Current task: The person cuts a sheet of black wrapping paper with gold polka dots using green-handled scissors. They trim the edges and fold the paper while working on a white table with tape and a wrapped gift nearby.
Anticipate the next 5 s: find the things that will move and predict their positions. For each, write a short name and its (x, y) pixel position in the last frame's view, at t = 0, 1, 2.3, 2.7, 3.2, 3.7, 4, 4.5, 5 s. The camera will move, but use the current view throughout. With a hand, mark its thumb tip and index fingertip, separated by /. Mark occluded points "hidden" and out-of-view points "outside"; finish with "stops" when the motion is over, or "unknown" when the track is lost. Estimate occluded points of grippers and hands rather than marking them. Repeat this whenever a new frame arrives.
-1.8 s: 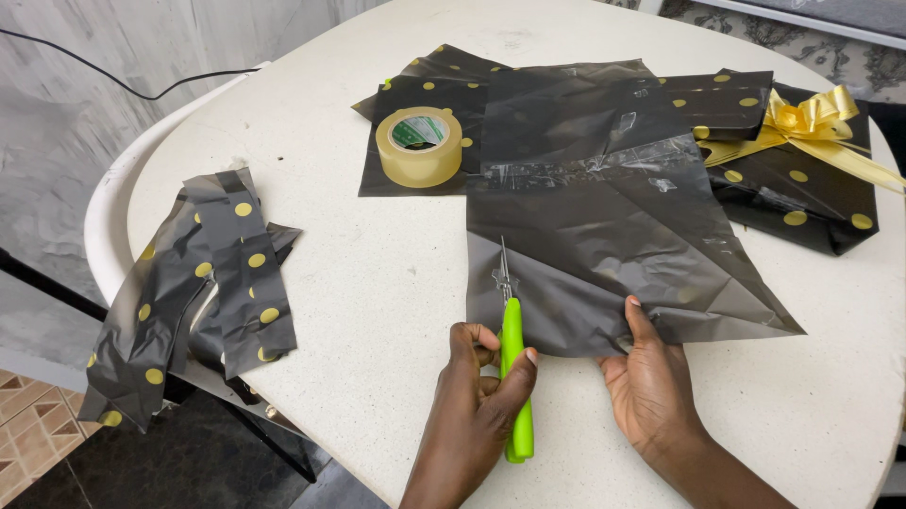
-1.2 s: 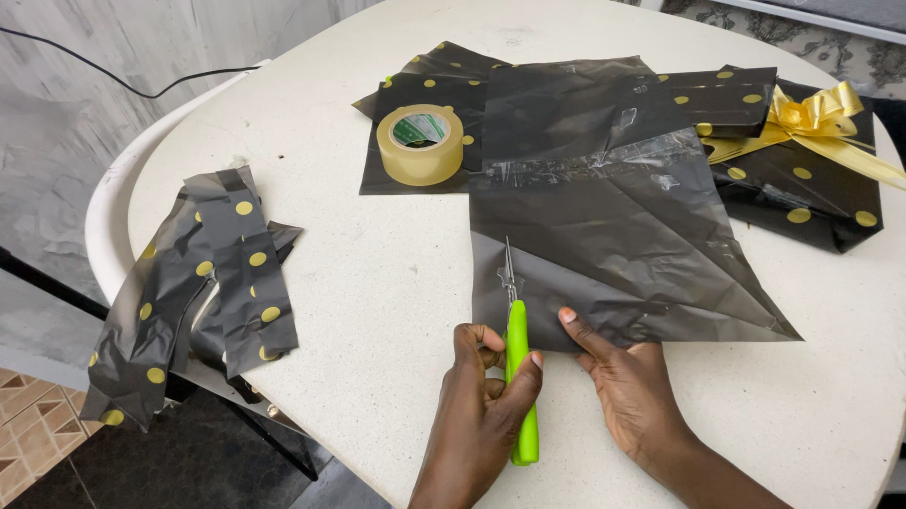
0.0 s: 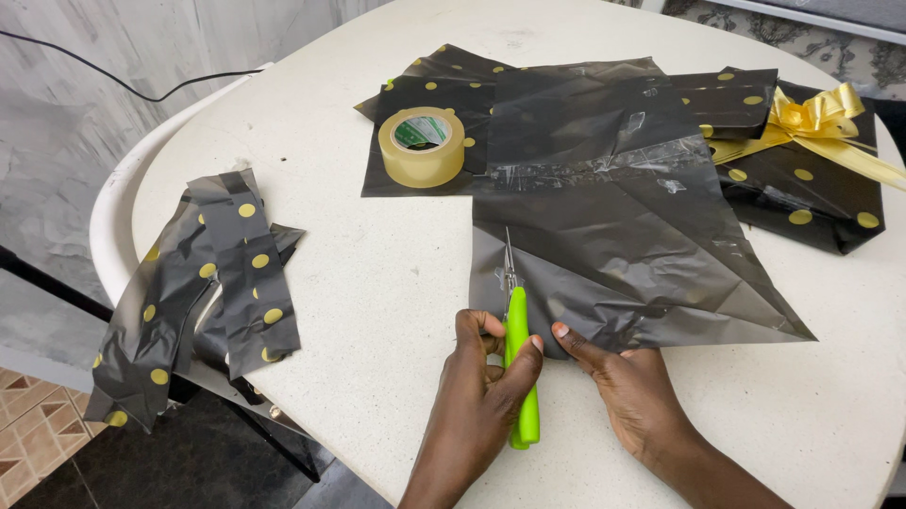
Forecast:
green-handled scissors: (517, 324) (513, 322) (508, 319) (510, 312) (509, 307) (507, 307) (510, 307) (507, 293) (506, 294)
left hand: (537, 336)/(503, 336) (532, 335)/(502, 332) (526, 332)/(493, 321) (526, 324)/(492, 314) (525, 315)/(493, 310) (523, 318)/(492, 307) (524, 318)/(493, 308) (524, 300)/(492, 297) (522, 303)/(495, 295)
right hand: (562, 335)/(567, 326) (559, 337)/(570, 314) (558, 342)/(574, 312) (559, 342)/(567, 327) (560, 344)/(579, 314) (558, 346)/(579, 317) (559, 344)/(583, 309) (562, 344)/(574, 323) (560, 346)/(569, 328)

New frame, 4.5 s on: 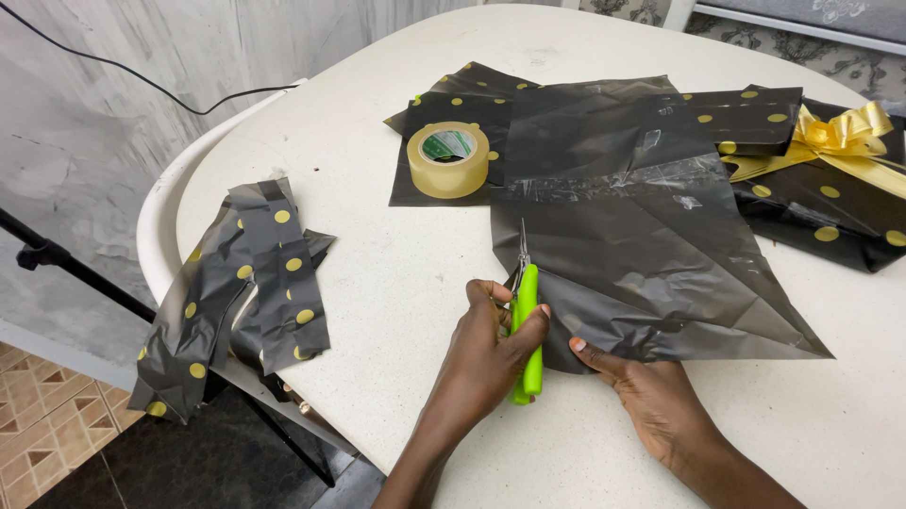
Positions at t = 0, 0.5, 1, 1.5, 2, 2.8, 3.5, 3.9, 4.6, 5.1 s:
green-handled scissors: (527, 297) (525, 298) (525, 297) (523, 288) (524, 285) (521, 282) (522, 275) (521, 276) (519, 271) (517, 267)
left hand: (544, 303)/(512, 300) (541, 306)/(514, 298) (541, 306)/(511, 295) (539, 293)/(506, 287) (541, 292)/(508, 284) (537, 290)/(507, 281) (540, 283)/(506, 276) (537, 286)/(505, 276) (537, 278)/(504, 272) (536, 273)/(501, 268)
right hand: (579, 349)/(591, 330) (577, 351)/(586, 335) (576, 352)/(586, 327) (575, 353)/(589, 346) (577, 356)/(594, 341) (574, 355)/(585, 351) (571, 356)/(588, 357) (574, 356)/(589, 353) (573, 358)/(585, 358) (570, 359)/(585, 360)

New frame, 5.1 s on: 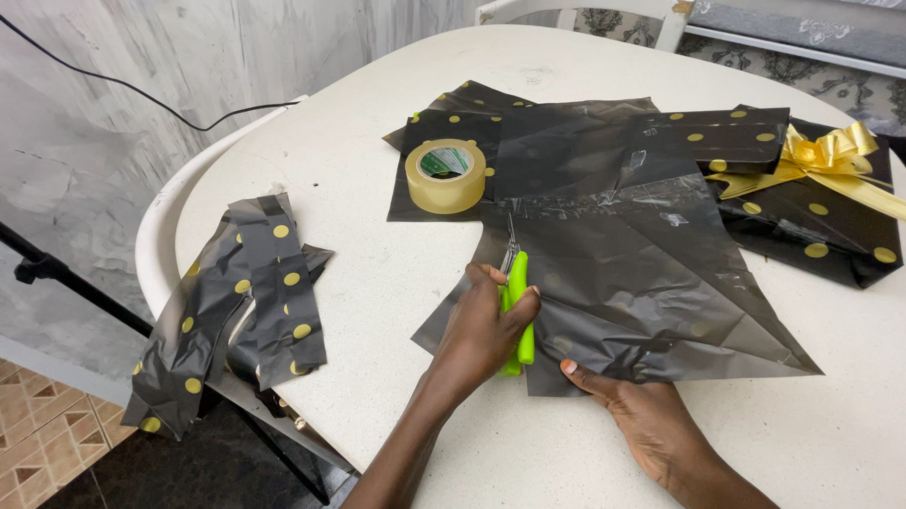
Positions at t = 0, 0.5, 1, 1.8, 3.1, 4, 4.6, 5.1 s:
green-handled scissors: (517, 280) (516, 279) (519, 277) (515, 270) (514, 261) (513, 254) stops
left hand: (536, 287)/(501, 281) (534, 287)/(502, 278) (535, 287)/(500, 280) (532, 277)/(501, 274) (532, 272)/(496, 267) (531, 264)/(495, 261) stops
right hand: (569, 372)/(584, 373) (572, 371)/(579, 370) (571, 371)/(577, 372) (569, 372)/(583, 366) (568, 368)/(585, 353) (569, 374)/(585, 368) (569, 376)/(585, 357) (569, 375)/(585, 366)

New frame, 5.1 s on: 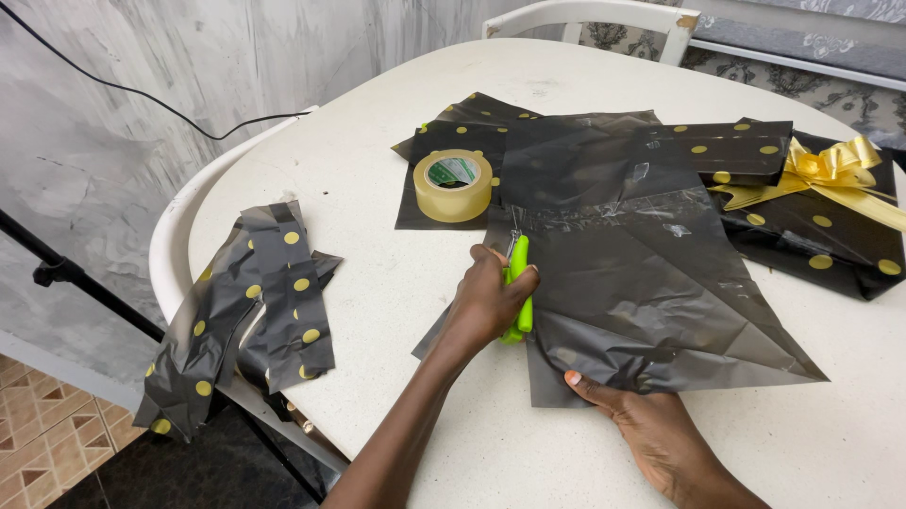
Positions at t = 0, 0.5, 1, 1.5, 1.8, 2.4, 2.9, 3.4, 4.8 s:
right hand: (573, 381)/(589, 374) (575, 382)/(592, 387) (574, 385)/(588, 393) (569, 382)/(594, 370) (573, 387)/(588, 398) (572, 387)/(589, 392) (566, 387)/(612, 371) (579, 403)/(594, 389) (678, 211)/(710, 224)

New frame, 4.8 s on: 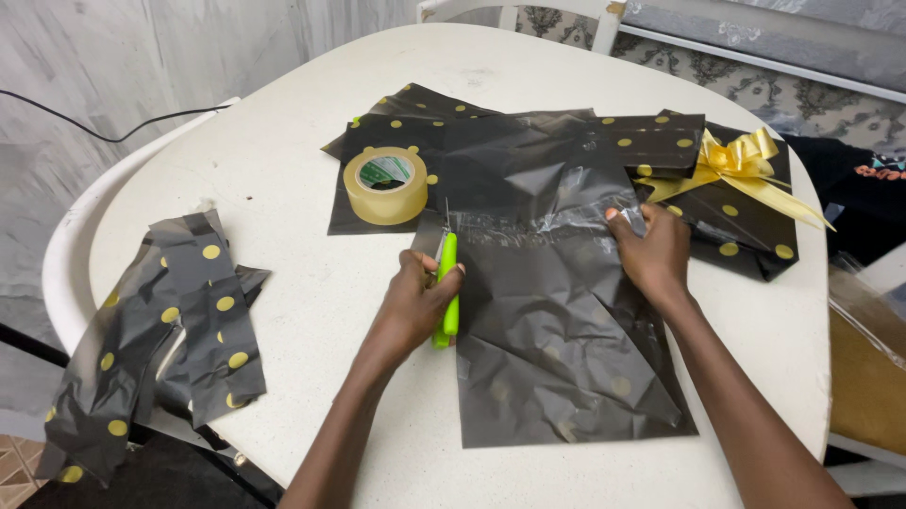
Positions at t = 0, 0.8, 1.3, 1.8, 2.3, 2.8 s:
large taped black wrapping paper sheet: (552, 269) (557, 262) (561, 273) (565, 268) (566, 266) (568, 287)
left hand: (463, 264)/(437, 271) (467, 263)/(440, 269) (460, 256)/(446, 275) (433, 257)/(448, 295) (432, 258)/(452, 297) (450, 259)/(455, 307)
right hand: (607, 211)/(637, 221) (621, 217)/(624, 213) (629, 239)/(629, 242) (632, 232)/(630, 237) (623, 226)/(621, 226) (641, 260)/(657, 273)

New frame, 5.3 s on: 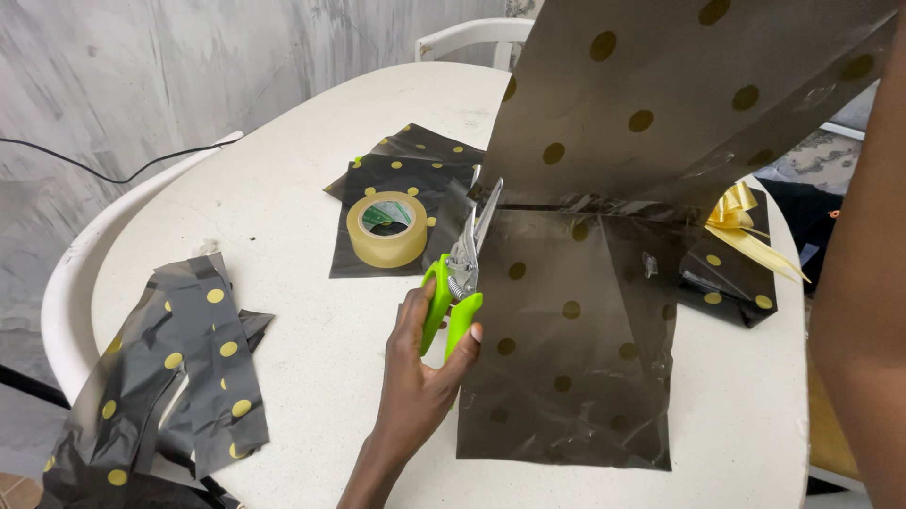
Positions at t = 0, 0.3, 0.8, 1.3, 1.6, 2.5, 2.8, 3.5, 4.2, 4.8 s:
green-handled scissors: (460, 280) (453, 291) (452, 298) (450, 302) (445, 298) (444, 300) (440, 298) (441, 296) (460, 293) (518, 354)
large taped black wrapping paper sheet: (595, 215) (587, 241) (561, 258) (545, 269) (534, 259) (533, 264) (529, 264) (534, 256) (579, 214) hidden
left hand: (480, 330)/(441, 279) (471, 329)/(456, 299) (468, 332)/(447, 315) (464, 335)/(440, 318) (460, 334)/(438, 326) (454, 339)/(425, 314) (450, 338)/(424, 318) (446, 338)/(420, 307) (465, 343)/(439, 296) (523, 439)/(498, 353)
right hand: (626, 7)/(644, 4) (600, 30)/(620, 30) (574, 58)/(593, 58) (567, 48)/(589, 51) (561, 41)/(592, 38) (556, 46)/(577, 38) (549, 53)/(565, 18) (559, 45)/(565, 40) outside unknown

